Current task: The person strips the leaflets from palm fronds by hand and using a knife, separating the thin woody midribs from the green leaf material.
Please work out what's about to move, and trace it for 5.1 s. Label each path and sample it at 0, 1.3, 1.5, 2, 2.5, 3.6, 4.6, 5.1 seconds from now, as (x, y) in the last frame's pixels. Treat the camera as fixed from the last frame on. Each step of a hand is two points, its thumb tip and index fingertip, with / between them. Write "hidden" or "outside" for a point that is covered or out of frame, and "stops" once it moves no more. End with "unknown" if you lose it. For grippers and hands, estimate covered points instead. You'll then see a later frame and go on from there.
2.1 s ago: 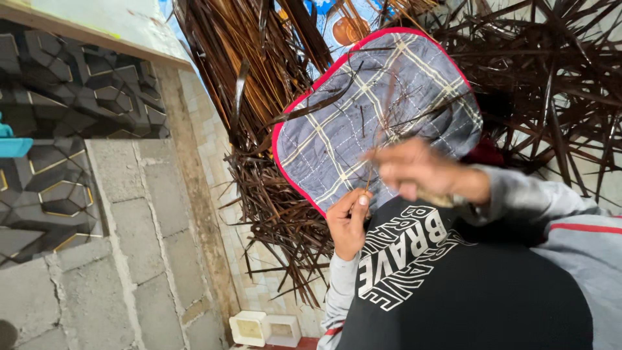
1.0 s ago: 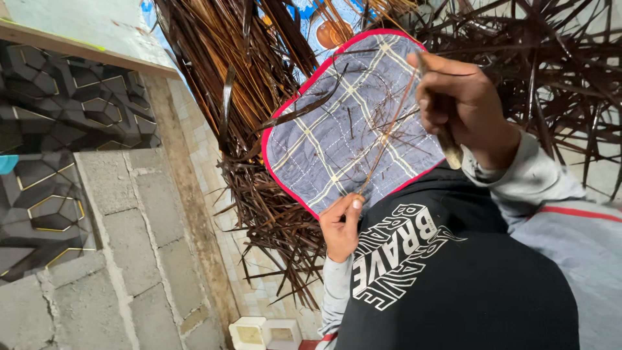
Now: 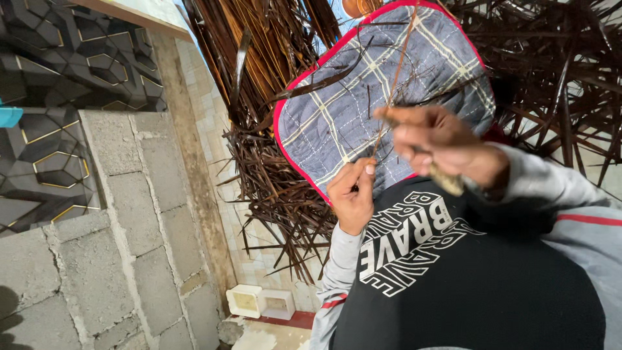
small knife with pale handle: (420, 156) (407, 179) (425, 133) (468, 93) (451, 97) outside outside (427, 105)
thin palm midrib: (395, 83) (388, 89) (396, 90) (409, 97) (396, 128) outside hidden hidden
left hand: (371, 165)/(375, 160) (365, 168)/(375, 168) (363, 171)/(371, 172) (358, 184)/(366, 182) (337, 174)/(339, 167) (289, 189)/(289, 187) (315, 179)/(315, 173) (338, 80)/(333, 77)
right hand: (399, 137)/(375, 116) (381, 166)/(362, 151) (401, 111)/(379, 93) (445, 56)/(423, 48) (428, 107)/(426, 97) outside outside (407, 107)/(410, 103)

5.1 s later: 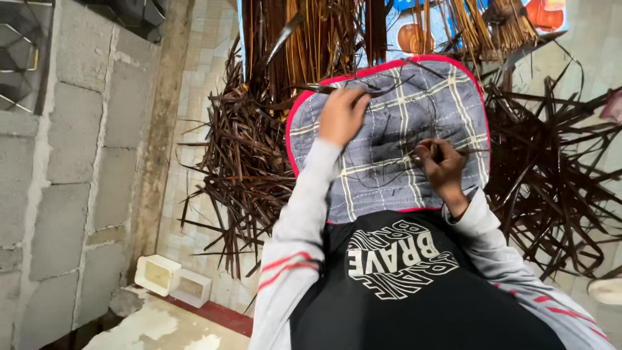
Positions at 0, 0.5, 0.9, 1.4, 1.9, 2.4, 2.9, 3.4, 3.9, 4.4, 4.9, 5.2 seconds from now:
small knife with pale handle: (435, 152) (444, 153) (444, 144) (419, 133) (368, 149) (370, 150) (376, 140) (398, 119) (454, 111) (458, 135) (488, 128) (491, 131)
brown palm leaflet with woody midrib: hidden hidden (355, 15) (336, 53) (312, 92) (332, 90) (376, 94) (413, 94) (431, 117) (451, 126) (441, 134) (441, 135)
left hand: (369, 97)/(366, 93) (368, 49)/(365, 30) (374, 49)/(374, 42) (347, 106)/(350, 96) (328, 135)/(335, 128) (338, 135)/(332, 123) (354, 144)/(357, 133) (358, 155)/(358, 144) (348, 189)/(349, 176) (324, 199)/(329, 190) (299, 205)/(304, 195) (296, 206)/(300, 194)
right hand: (418, 147)/(421, 144) (428, 146)/(428, 145) (429, 143)/(429, 142) (419, 144)/(415, 140) (378, 165)/(370, 148) (377, 165)/(368, 145) (383, 156)/(373, 137) (397, 130)/(397, 115) (436, 119)/(437, 107) (453, 136)/(443, 142) (475, 127)/(478, 145) (478, 128)/(487, 151)

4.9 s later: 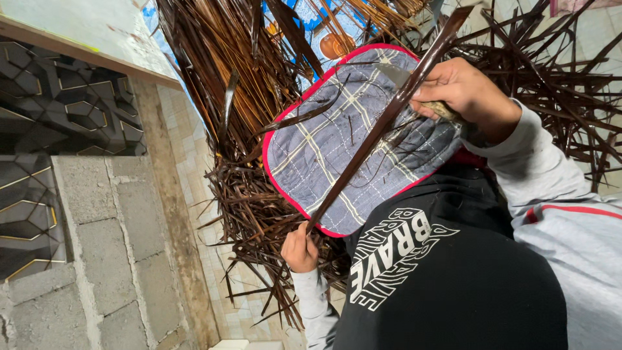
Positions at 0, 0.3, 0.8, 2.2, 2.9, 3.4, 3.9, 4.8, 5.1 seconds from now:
small knife with pale handle: (420, 93) (423, 95) (399, 98) (398, 140) (472, 108) (511, 92) (402, 133) (375, 165) (380, 167)
brown palm leaflet with woody midrib: (391, 115) (391, 116) (389, 110) (385, 133) (213, 163) (245, 144) (334, 112) (373, 99) (381, 96)
left hand: (305, 232)/(305, 221) (303, 234)/(302, 222) (313, 202)/(307, 190) (374, 141)/(374, 130) (219, 165)/(213, 154) (252, 148)/(262, 141) (347, 142)/(346, 133) (353, 162)/(351, 156) (355, 166)/(354, 161)
right hand: (409, 97)/(420, 111) (410, 97)/(429, 112) (399, 114)/(390, 107) (390, 145)/(385, 133) unknown

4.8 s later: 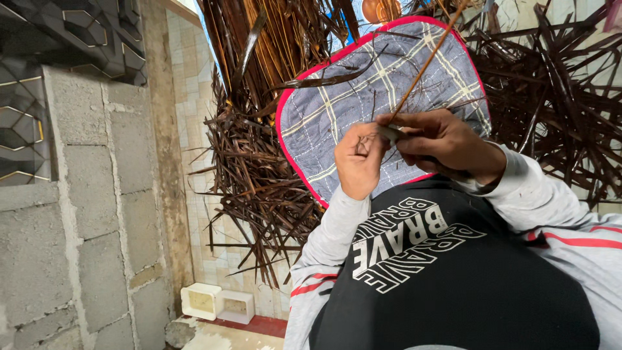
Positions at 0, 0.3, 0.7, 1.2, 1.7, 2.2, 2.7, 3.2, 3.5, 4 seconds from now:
small knife with pale handle: (406, 141) (410, 145) (413, 144) (413, 150) (417, 147) (419, 146) (419, 162) (435, 155) (449, 146) (450, 140)
brown palm leaflet with woody midrib: (424, 68) (434, 67) (420, 71) (433, 75) (414, 88) (422, 84) (401, 87) (407, 82) (413, 85) (416, 95)
left hand: (380, 134)/(381, 127) (383, 138)/(383, 133) (385, 144)/(384, 140) (386, 144)/(382, 141) (382, 148)/(379, 142) (380, 152)/(378, 144) (373, 156)/(372, 150) (368, 167)/(369, 163) (361, 171)/(361, 167) (364, 176)/(367, 172)
right hand: (401, 145)/(380, 117) (403, 146)/(384, 123) (410, 149)/(388, 125) (403, 153)/(395, 152) (404, 152)/(400, 157) (405, 147)/(403, 151) (404, 152)/(380, 136) (412, 134)/(391, 121) (423, 129)/(400, 103) (428, 123)/(410, 100)

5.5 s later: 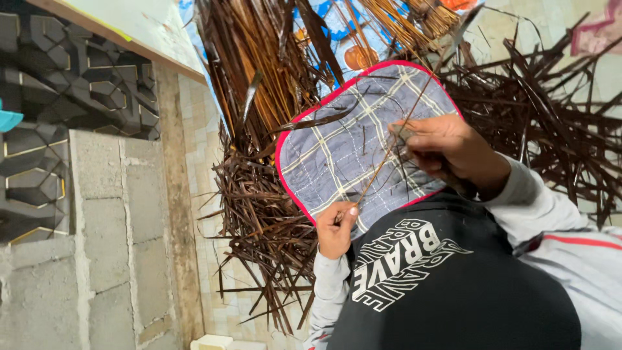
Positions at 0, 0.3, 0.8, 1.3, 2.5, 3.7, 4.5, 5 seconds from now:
small knife with pale handle: (428, 157) (433, 158) (456, 142) (437, 167) (473, 123) (441, 159) (448, 162) (477, 140)
brown palm leaflet with woody midrib: (408, 119) (404, 125) (413, 121) (391, 134) (403, 132) (401, 133) (410, 125) (402, 138)
left hand: (354, 208)/(356, 204) (349, 209)/(352, 207) (345, 212)/(347, 209) (334, 212)/(336, 211) (319, 222)/(321, 224) (322, 216)/(324, 215) (320, 213)/(323, 213) (306, 223)/(308, 224)
right hand: (407, 142)/(388, 130) (411, 141)/(392, 133) (433, 121)/(418, 116) (409, 151)/(388, 142) (456, 103)/(436, 81) (425, 148)/(403, 118) (431, 139)/(421, 133) (458, 118)/(438, 103)

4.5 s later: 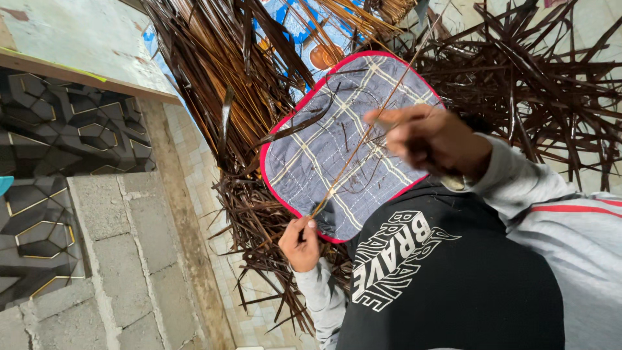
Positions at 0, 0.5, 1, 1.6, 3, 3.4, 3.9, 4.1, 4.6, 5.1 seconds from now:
small knife with pale handle: (418, 152) (442, 124) (473, 101) (444, 113) (371, 170) (377, 156) (368, 180) stops
brown palm leaflet with woody midrib: (377, 119) (372, 133) (378, 142) (360, 142) (359, 105) (348, 103) (353, 117) (347, 116) (358, 116) (371, 111)
left hand: (309, 220)/(312, 219) (297, 232)/(300, 232) (287, 240)/(289, 240) (294, 186)/(292, 179) (332, 167)/(338, 162) (332, 170)/(339, 167) (327, 170)/(329, 168) (329, 171)/(332, 168) (333, 171)/(339, 175) (340, 171)/(345, 176)
right hand: (396, 131)/(386, 127) (418, 106)/(397, 94) (460, 81)/(434, 59) (429, 93)/(420, 67) (353, 164)/(331, 155) (357, 152)/(336, 142) (349, 176)/(326, 160) (349, 175)/(325, 161) (349, 179)/(324, 164) (352, 176)/(335, 174)

